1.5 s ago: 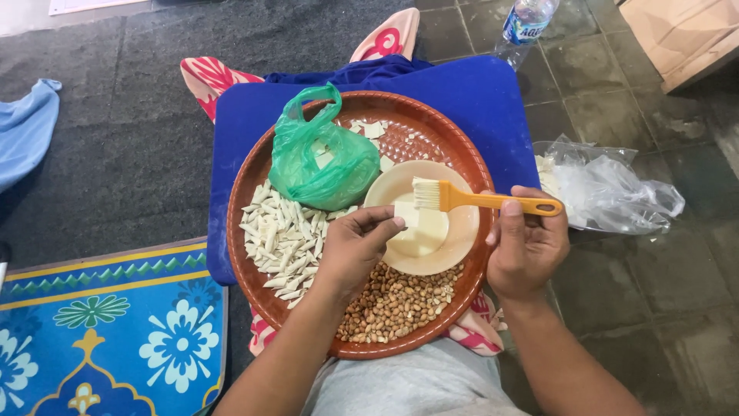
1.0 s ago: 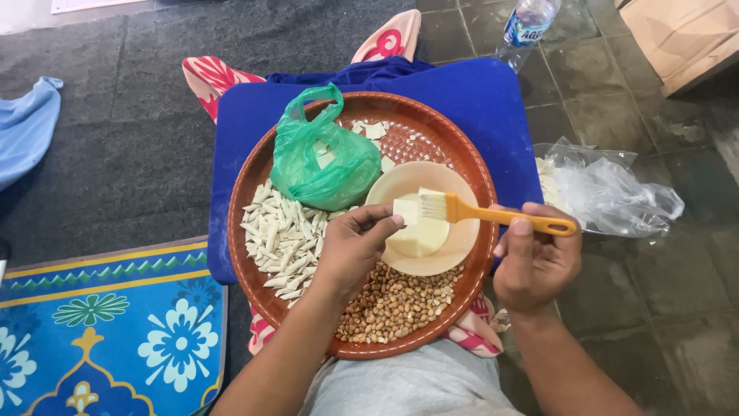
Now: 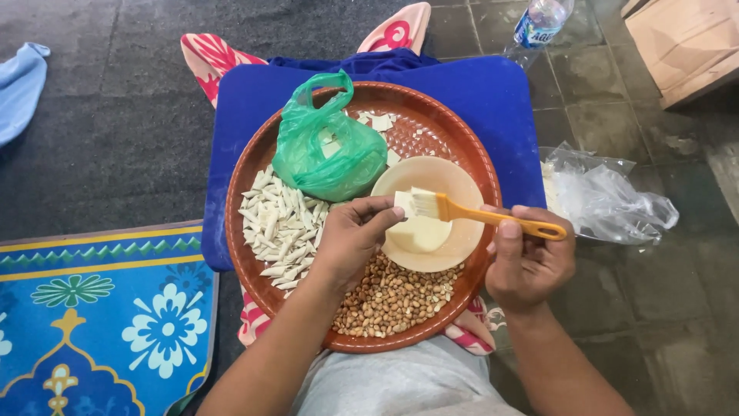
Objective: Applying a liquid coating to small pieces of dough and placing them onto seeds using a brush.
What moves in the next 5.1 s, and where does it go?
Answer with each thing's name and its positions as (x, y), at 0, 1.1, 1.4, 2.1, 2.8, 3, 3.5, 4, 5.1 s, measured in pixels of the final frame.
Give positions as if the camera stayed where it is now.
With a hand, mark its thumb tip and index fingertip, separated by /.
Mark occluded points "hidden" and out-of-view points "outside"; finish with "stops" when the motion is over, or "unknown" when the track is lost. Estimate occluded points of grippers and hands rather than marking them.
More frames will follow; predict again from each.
orange pastry brush: (476, 215) (463, 205) (480, 225) (489, 225) (484, 204) (476, 199) (467, 192) stops
small white dough piece: (404, 205) (416, 215) (408, 207) (413, 214) (412, 222) (413, 225) (412, 226) (414, 229) (410, 237)
left hand: (405, 212)/(401, 204) (411, 221)/(407, 211) (405, 216)/(401, 208) (408, 222)/(405, 212) (404, 230)/(403, 221) (404, 235)/(403, 226) (409, 241)/(405, 237) (411, 246)/(412, 238) (407, 253)/(406, 238)
right hand: (513, 221)/(522, 210) (495, 217)/(503, 211) (513, 233)/(522, 226) (520, 233)/(529, 226) (500, 198)/(516, 180) (485, 193)/(515, 175) (419, 252)/(422, 236) (419, 248)/(422, 241) (421, 261)/(436, 224)

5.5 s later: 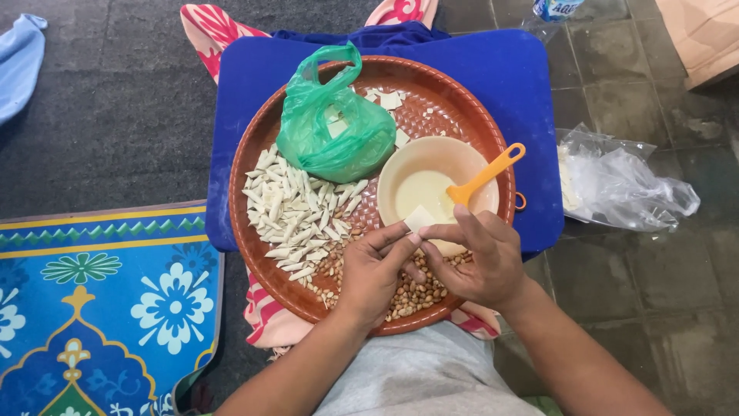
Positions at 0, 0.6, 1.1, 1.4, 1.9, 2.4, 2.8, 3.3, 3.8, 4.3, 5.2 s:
small white dough piece: (420, 221) (423, 220) (424, 222) (423, 224) (419, 227) (417, 227) (421, 225) (423, 229) (423, 232) (418, 228) (422, 237)
left hand: (415, 240)/(413, 223) (418, 242)/(413, 216) (418, 243)/(412, 215) (418, 243)/(412, 215) (415, 242)/(406, 210) (411, 244)/(398, 202) (414, 246)/(399, 203) (417, 245)/(401, 206) (419, 246)/(402, 207) (416, 242)/(393, 205) (417, 244)/(387, 203)
right hand: (428, 239)/(455, 198) (432, 231)/(454, 182) (434, 235)/(463, 163) (432, 231)/(457, 170) (430, 232)/(440, 193) (432, 229)/(449, 182) (432, 237)/(455, 170) (434, 234)/(460, 165) (435, 232)/(453, 173) (436, 226)/(441, 193) (466, 234)/(507, 167)

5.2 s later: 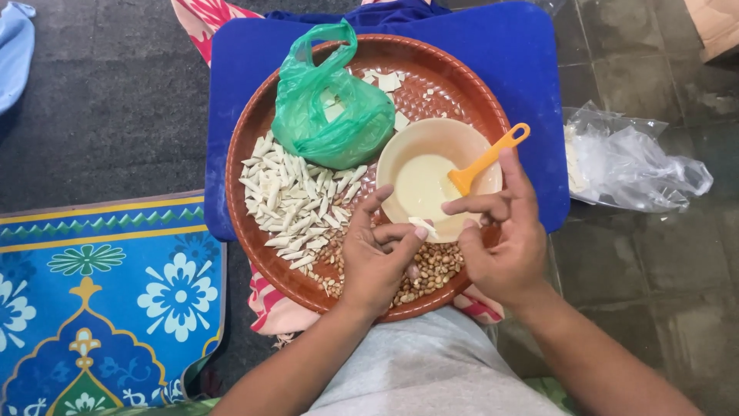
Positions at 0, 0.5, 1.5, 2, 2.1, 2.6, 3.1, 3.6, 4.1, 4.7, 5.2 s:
small white dough piece: (424, 226) (428, 231) (403, 216) (404, 221) (403, 221) (307, 202) hidden hidden hidden hidden hidden
left hand: (418, 234)/(387, 191) (424, 241)/(386, 189) (396, 225)/(376, 188) (400, 233)/(378, 191) (400, 234)/(378, 192) (292, 205)/(251, 173) (302, 227)/(295, 184) (298, 193)/(301, 163) (318, 199)/(323, 185) (336, 205)/(338, 179) (349, 238)/(355, 202)
right hand: (469, 223)/(514, 152) (479, 231)/(509, 173) (448, 240)/(452, 207) (422, 243)/(426, 209) (424, 243)/(428, 210) (469, 228)/(478, 210) (469, 227)/(480, 213) (434, 262)/(430, 251) (398, 296)/(379, 286) (401, 295)/(382, 286) (404, 290)/(385, 279)

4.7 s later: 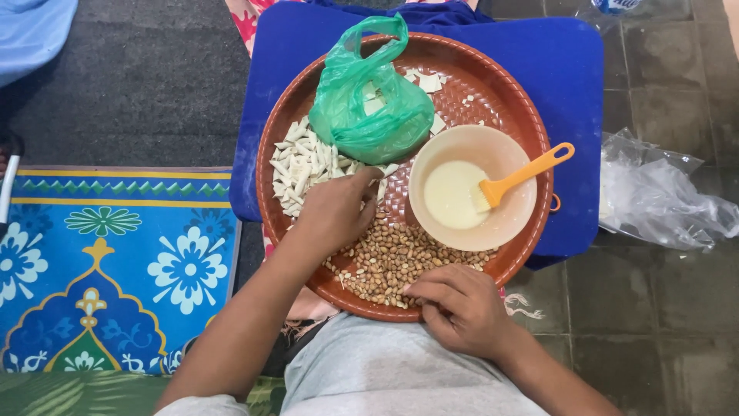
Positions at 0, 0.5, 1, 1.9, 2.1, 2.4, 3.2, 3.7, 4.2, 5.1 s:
small white dough piece: hidden hidden hidden hidden hidden hidden hidden hidden (388, 140) (438, 234)
left hand: (369, 203)/(374, 176) (380, 238)/(390, 202) (339, 268)/(342, 259) (387, 289)/(387, 289) (396, 296)/(391, 293) (400, 275)/(392, 269) (375, 103)/(368, 106) (370, 103)/(368, 98) (384, 164)/(380, 134) (428, 249)/(431, 229)
right hand: (428, 301)/(411, 290) (431, 297)/(414, 283) (429, 287)/(416, 275) (403, 298)/(401, 283) (409, 299)/(410, 289) (431, 291)/(430, 283) (427, 298)/(426, 292) (428, 299)/(425, 292) (429, 289)/(426, 275) (448, 246)/(456, 236)

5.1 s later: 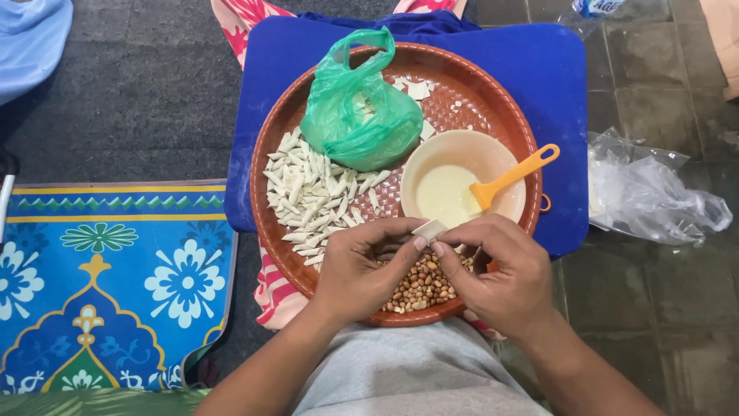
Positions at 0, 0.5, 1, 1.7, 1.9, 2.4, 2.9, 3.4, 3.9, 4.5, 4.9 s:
orange pastry brush: (509, 177) (509, 177) (509, 177) (509, 177) (511, 180) (509, 197) (521, 215) (526, 213) (527, 208) stops
small white dough piece: (430, 231) (436, 242) (437, 255) (434, 236) (435, 227) (431, 209) (438, 205) (445, 198) (449, 195) (450, 195) (454, 200)
left hand: (421, 246)/(423, 226) (418, 255)/(418, 226) (426, 274)/(418, 227) (424, 247)/(411, 206) (426, 235)/(412, 200) (421, 217)/(405, 192) (425, 212)/(413, 190) (435, 204)/(416, 185) (439, 202)/(417, 183) stops
right hand: (439, 242)/(446, 232) (443, 262)/(441, 238) (437, 273)/(439, 262) (538, 171)/(575, 144) (513, 166)/(527, 150) (519, 197)/(513, 189) (549, 224)/(536, 208) (557, 230)/(548, 212) (557, 226)/(550, 212) (561, 224)/(553, 209) (560, 230)/(548, 214)

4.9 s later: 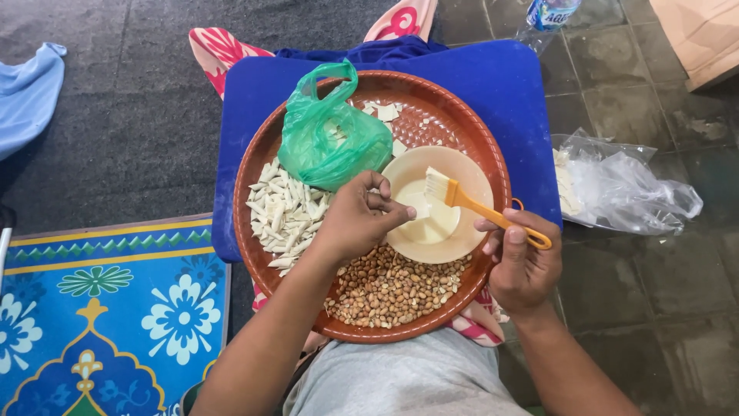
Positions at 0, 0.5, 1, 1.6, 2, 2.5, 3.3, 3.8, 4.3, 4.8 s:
orange pastry brush: (480, 209) (469, 213) (506, 229) (476, 222) (501, 232) (490, 215) (491, 211) (475, 212) (481, 217) (486, 198)
small white dough piece: (419, 210) (421, 217) (419, 205) (423, 217) (417, 209) (422, 213) (420, 209) (418, 214) (410, 202) (402, 208)
left hand: (406, 212)/(386, 196) (410, 216)/(390, 198) (409, 211)/(387, 193) (410, 214)/(386, 194) (409, 214)/(384, 195) (412, 216)/(388, 197) (410, 215)/(385, 199) (406, 215)/(388, 203) (399, 209)/(377, 196) (394, 218)/(367, 204)
right hand: (518, 228)/(507, 214) (509, 231)/(497, 219) (548, 247)/(535, 232) (518, 243)/(506, 228) (542, 251)/(528, 236) (529, 232)/(516, 219) (528, 233)/(518, 218) (509, 228)/(500, 214) (517, 229)/(507, 217) (523, 200)/(513, 189)

